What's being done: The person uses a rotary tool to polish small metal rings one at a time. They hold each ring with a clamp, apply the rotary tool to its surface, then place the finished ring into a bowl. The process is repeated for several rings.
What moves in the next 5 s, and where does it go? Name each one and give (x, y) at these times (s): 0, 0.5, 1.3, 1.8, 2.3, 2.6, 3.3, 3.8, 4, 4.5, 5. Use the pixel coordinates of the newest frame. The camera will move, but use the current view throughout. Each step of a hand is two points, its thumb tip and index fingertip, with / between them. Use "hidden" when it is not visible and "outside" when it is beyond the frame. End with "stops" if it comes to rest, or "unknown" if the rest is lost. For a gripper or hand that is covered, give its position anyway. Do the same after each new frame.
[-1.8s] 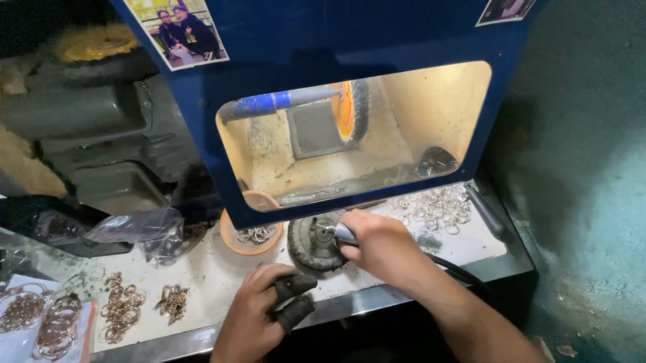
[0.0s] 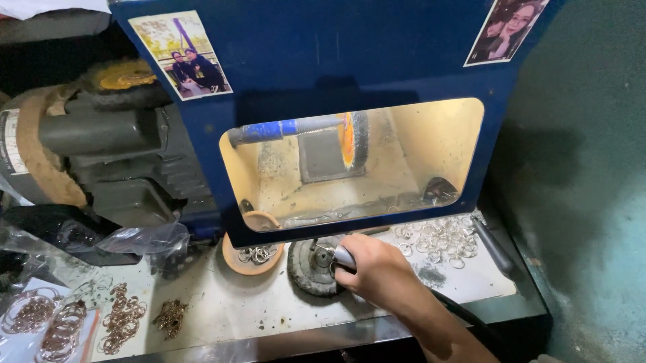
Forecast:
grey rotary tool handpiece: (345, 257) (344, 259) (345, 262) (351, 268) (367, 263) (368, 265) (402, 245) (400, 252) (386, 255) (371, 258) (383, 281)
right hand: (342, 271)/(348, 264) (339, 271)/(346, 263) (341, 275)/(347, 266) (346, 283)/(346, 265) (349, 286)/(365, 254) (352, 283)/(365, 249) (391, 251)/(412, 248) (391, 264)/(399, 240) (374, 266)/(383, 241) (356, 276)/(364, 241) (371, 291)/(375, 270)

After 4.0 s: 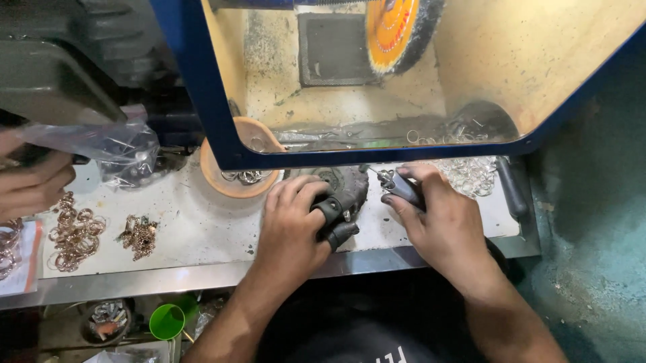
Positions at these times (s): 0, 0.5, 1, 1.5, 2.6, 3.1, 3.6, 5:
grey rotary tool handpiece: (405, 189) (385, 189) (396, 216) (385, 215) stops
left hand: (336, 230)/(327, 218) (330, 228)/(326, 218) (317, 232)/(326, 223) (332, 231)/(328, 223) (320, 233)/(324, 226) stops
right hand: (388, 199)/(404, 172) (363, 207)/(381, 170) (378, 224)/(389, 204) (372, 227)/(376, 205) (367, 221)/(379, 203) stops

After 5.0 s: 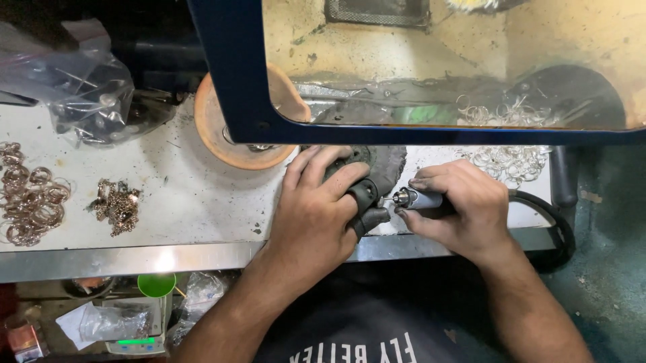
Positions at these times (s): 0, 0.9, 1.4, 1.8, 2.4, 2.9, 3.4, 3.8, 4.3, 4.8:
grey rotary tool handpiece: (424, 200) (421, 197) (424, 200) (426, 199) (426, 200) (426, 198) (447, 170) (444, 162) (444, 157) (427, 193)
left hand: (347, 216)/(354, 211) (342, 219)/(351, 213) (345, 221)/(353, 211) (344, 220)/(356, 202) (346, 216)/(363, 197) (348, 217)/(351, 209) (354, 209)/(353, 202) (349, 211)/(350, 196) (346, 211)/(355, 190) (336, 211)/(349, 202)
right hand: (399, 206)/(417, 186) (397, 205)/(414, 184) (400, 210)/(415, 188) (402, 206)/(418, 187) (402, 208)/(419, 189) (400, 207)/(415, 183) (393, 197)/(449, 143) (397, 190)/(458, 146) (398, 178)/(448, 155) (402, 203)/(428, 183)

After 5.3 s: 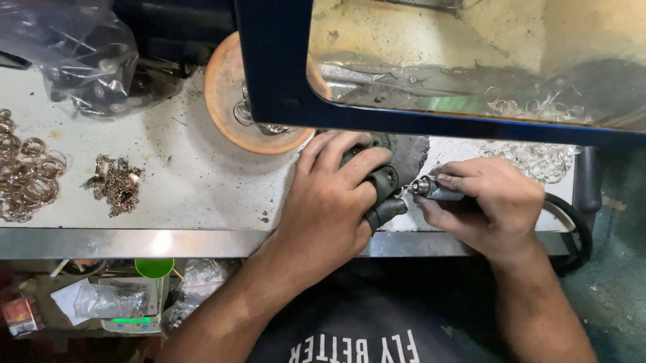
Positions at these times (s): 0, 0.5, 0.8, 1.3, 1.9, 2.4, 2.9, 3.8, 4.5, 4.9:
grey rotary tool handpiece: (445, 190) (440, 194) (440, 195) (440, 196) (453, 200) (495, 189) (497, 192) (508, 189) (508, 197) (511, 200)
small silver ring: (400, 194) (399, 196) (399, 197) (399, 200) (402, 198) (398, 192) (402, 211) hidden (371, 189) hidden
left hand: (356, 204)/(365, 203) (357, 200)/(363, 204) (358, 200)/(363, 205) (359, 201)/(370, 203) (401, 205)/(383, 189) (387, 206)/(375, 187) (420, 242)/(397, 179) (371, 140)/(388, 130) (381, 190)/(364, 159) (298, 163)/(303, 127)
right hand: (417, 200)/(442, 184) (414, 205)/(438, 188) (413, 204)/(436, 191) (416, 208)/(438, 189) (424, 210)/(450, 189) (467, 184)/(506, 180) (477, 184)/(508, 183) (475, 180)/(509, 179) (479, 185)/(513, 188) (483, 192)/(517, 192)

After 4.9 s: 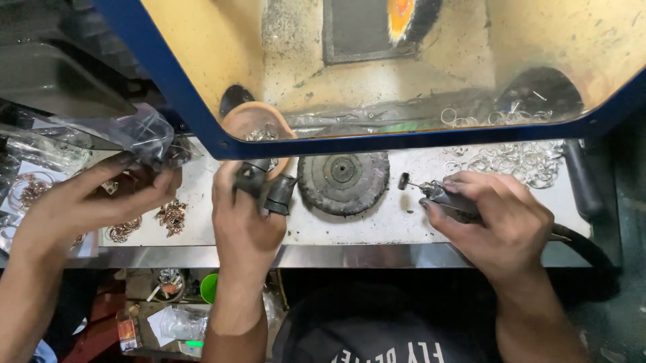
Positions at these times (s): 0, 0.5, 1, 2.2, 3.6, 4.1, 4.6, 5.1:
grey rotary tool handpiece: (452, 199) (453, 204) (531, 199) (556, 210) (587, 152) (610, 148) (540, 184) (376, 179)
orange clay bowl with spout: (257, 139) (206, 183) hidden hidden hidden hidden hidden hidden
left hand: (276, 185)/(268, 158) (223, 232)/(208, 235) unknown
right hand: (429, 194)/(453, 191) (425, 201)/(452, 194) (502, 193)/(533, 187) (530, 215)/(573, 193) (561, 160)/(586, 129) (572, 151)/(599, 122) (515, 187)/(526, 147) (373, 192)/(367, 149)

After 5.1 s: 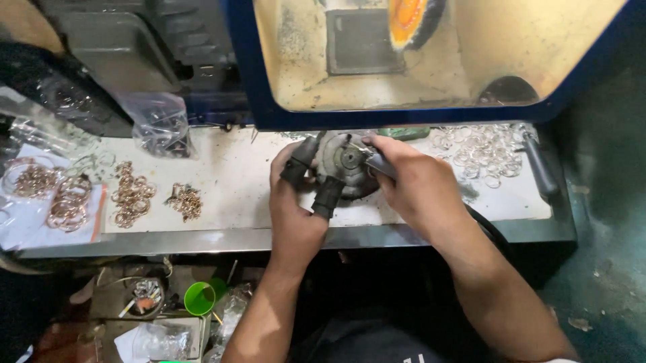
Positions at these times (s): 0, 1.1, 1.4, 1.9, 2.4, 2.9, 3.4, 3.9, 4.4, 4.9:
grey rotary tool handpiece: (381, 164) (397, 171) (402, 168) (407, 174) (449, 161) (450, 157) (426, 185) stops
orange clay bowl with spout: hidden hidden hidden hidden hidden hidden (112, 199) (112, 199) (207, 159) (289, 125)
left hand: (341, 178)/(311, 147) (368, 198)/(364, 171) (378, 200)/(370, 174) (372, 201)/(370, 176) (374, 198)/(367, 175) (365, 203)/(355, 192) (367, 199)/(354, 193) (373, 200)/(356, 189) (290, 212)/(282, 187) (343, 198)/(338, 172)
right hand: (378, 175)/(372, 139) (369, 184)/(395, 147) (376, 190)/(399, 142) (384, 188)/(411, 146) (432, 160)/(461, 165) (430, 161)/(456, 154) (412, 192)/(422, 172) (405, 191)/(419, 172) stops

